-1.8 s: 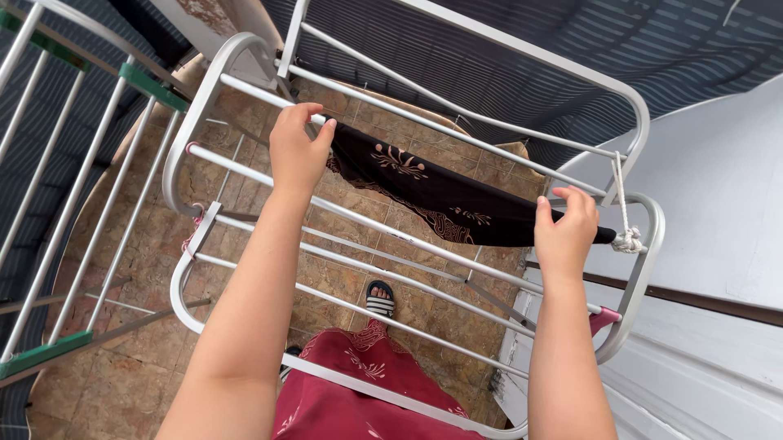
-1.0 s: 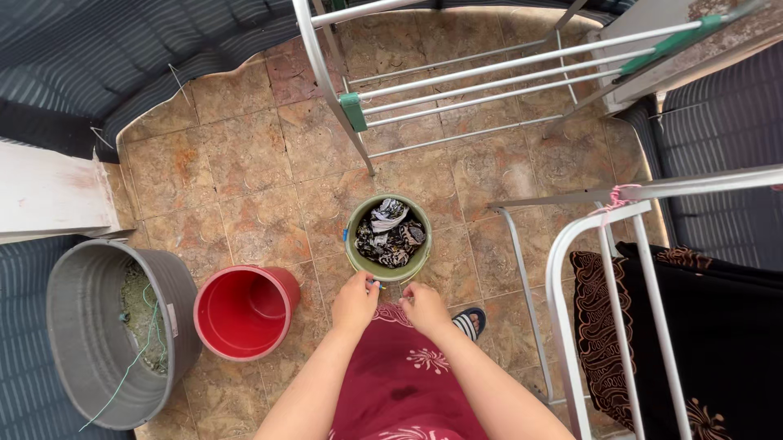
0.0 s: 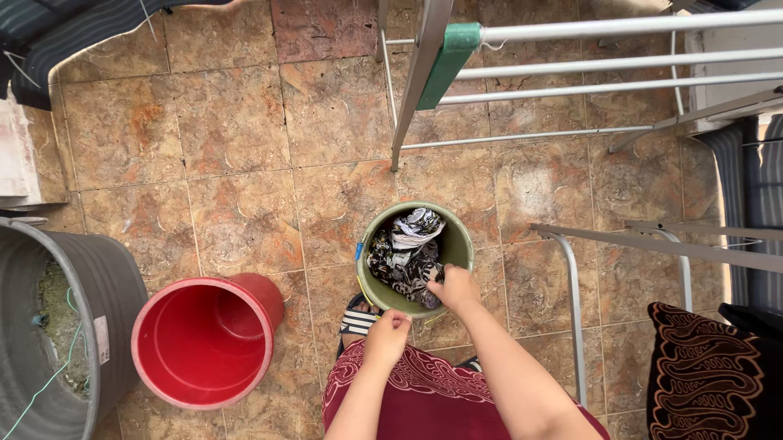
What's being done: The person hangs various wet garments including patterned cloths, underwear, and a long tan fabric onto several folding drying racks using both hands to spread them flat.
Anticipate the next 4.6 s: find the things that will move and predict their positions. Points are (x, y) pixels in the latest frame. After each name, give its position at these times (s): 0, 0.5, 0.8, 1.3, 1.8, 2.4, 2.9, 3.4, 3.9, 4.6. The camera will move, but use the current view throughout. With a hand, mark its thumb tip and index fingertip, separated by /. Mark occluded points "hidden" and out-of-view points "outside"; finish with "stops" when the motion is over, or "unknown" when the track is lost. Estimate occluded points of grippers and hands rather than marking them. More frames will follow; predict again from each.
black floral garment with beige lettered band: (416, 276) (491, 323) outside hidden outside hidden outside hidden hidden hidden
left hand: (410, 317)/(405, 318) (433, 298)/(435, 290) (738, 288)/(730, 296) unknown
right hand: (431, 286)/(448, 278) (537, 377)/(545, 360) (644, 370)/(669, 316) unknown

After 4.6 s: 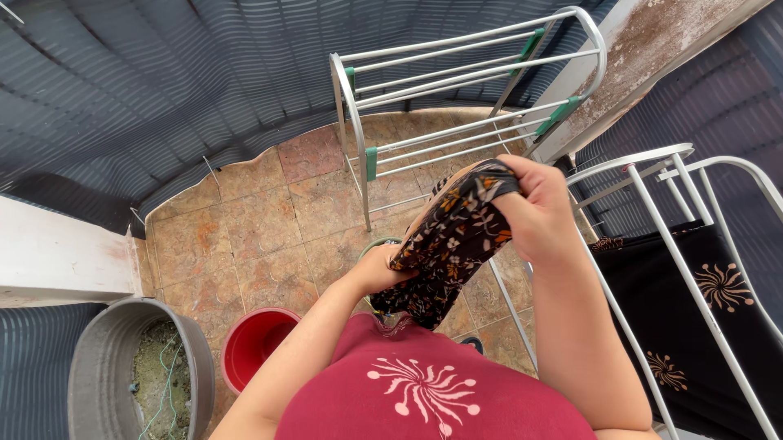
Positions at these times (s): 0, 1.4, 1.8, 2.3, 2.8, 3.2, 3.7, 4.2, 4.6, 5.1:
black floral garment with beige lettered band: (448, 242) (410, 255) (377, 244) (405, 232) (430, 251) (408, 248) (441, 228) (397, 221) (434, 222) (389, 239)
left hand: (413, 280)/(416, 263) (325, 219)/(395, 227) (340, 206)/(387, 211) (346, 225)/(363, 227) (400, 248)/(413, 238) (367, 233)/(386, 226) (417, 262)/(413, 224) (328, 141)/(318, 146) (437, 230)/(432, 246) (352, 149)/(359, 175)
right hand: (487, 185)/(478, 186) (446, 223)/(456, 190) (419, 253)/(412, 250) (461, 216)/(461, 166) (476, 207)/(462, 193) (457, 234)/(440, 216) (489, 186)/(455, 180) (509, 183)/(472, 192) (547, 184)/(449, 162) (446, 267)/(457, 266)

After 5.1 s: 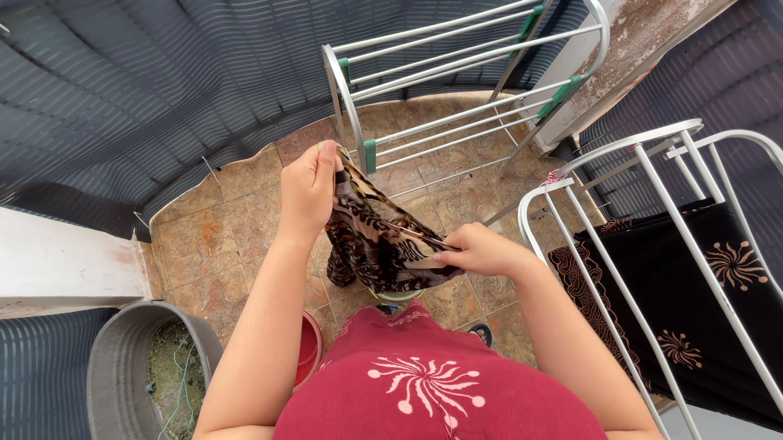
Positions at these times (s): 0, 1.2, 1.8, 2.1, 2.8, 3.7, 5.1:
black floral garment with beige lettered band: (382, 235) (381, 216) (393, 222) (390, 224) (401, 235) (403, 239) (402, 242)
left hand: (337, 145)/(346, 171) (320, 159)/(375, 174) (352, 209)/(366, 196) (322, 190)/(388, 167) (364, 201)/(384, 198) (379, 214)/(388, 214) (386, 223)/(397, 215)
right hand: (441, 259)/(453, 257) (441, 213)/(432, 219) (499, 182)/(492, 195) (437, 204)/(408, 222) (455, 191)/(453, 202) (458, 191)/(454, 200) (432, 239)/(431, 212)

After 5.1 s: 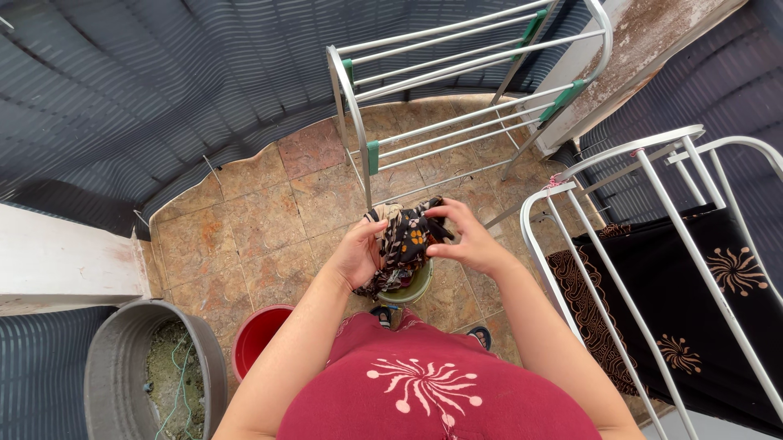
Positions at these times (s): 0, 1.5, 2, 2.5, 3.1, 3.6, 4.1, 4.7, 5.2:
black floral garment with beige lettered band: (404, 242) (496, 231) (509, 243) (528, 206) (556, 249) (530, 233) (709, 408) (617, 333) (772, 362)
left hand: (388, 222)/(399, 215) (401, 199)/(374, 170) (433, 124)/(433, 146) (582, 131)/(578, 136) (564, 213)/(562, 224) (646, 256)/(628, 263) outside/(728, 431) (618, 291)/(613, 297) outside
right hand: (433, 240)/(433, 212) (714, 209)/(708, 201) (657, 286)/(675, 265) (550, 206)/(529, 178) (697, 296)/(660, 265) (611, 268)/(563, 257) (750, 366)/(708, 327) (658, 370)/(640, 354) outside

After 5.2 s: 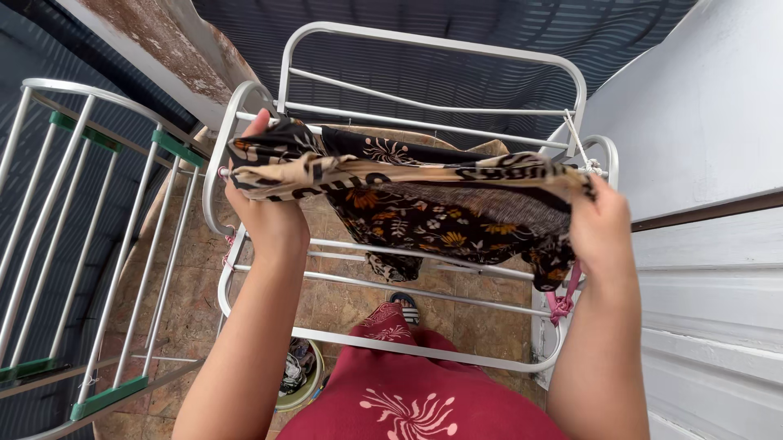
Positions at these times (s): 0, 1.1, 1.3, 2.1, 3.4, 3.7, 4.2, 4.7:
black floral garment with beige lettered band: (422, 205) (402, 230) (392, 232) (429, 209) (430, 234) (425, 175) stops
left hand: (260, 146)/(264, 119) (293, 183)/(280, 186) (290, 201)/(286, 200) (277, 155)/(273, 154) (307, 166)/(296, 157) (314, 216)/(308, 207) (277, 418)/(270, 416) outside
right hand: (571, 179)/(563, 174) (523, 213)/(520, 219) (485, 248)/(486, 245) (627, 174)/(624, 171) (581, 193)/(598, 189) (470, 218)/(472, 213) (285, 389)/(282, 385) (314, 399)/(320, 397)

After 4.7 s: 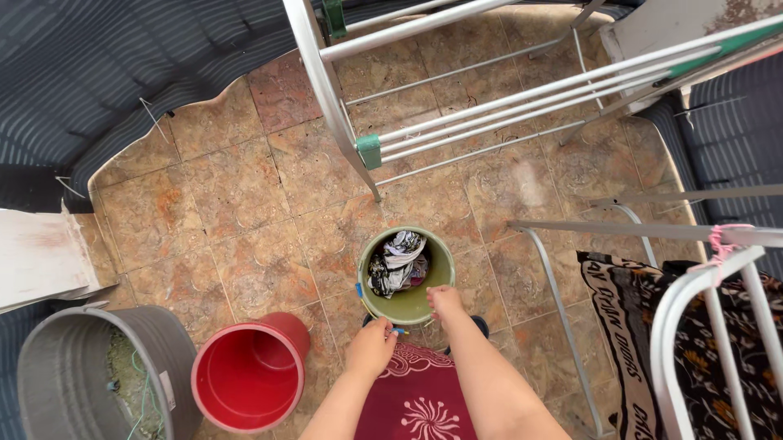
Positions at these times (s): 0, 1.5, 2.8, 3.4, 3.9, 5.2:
black and white garment with gold chain print: (396, 262) (372, 338) hidden hidden outside outside
left hand: (395, 337)/(389, 335) (347, 370)/(367, 326) unknown
right hand: (426, 287)/(427, 291) (410, 340)/(399, 313) unknown

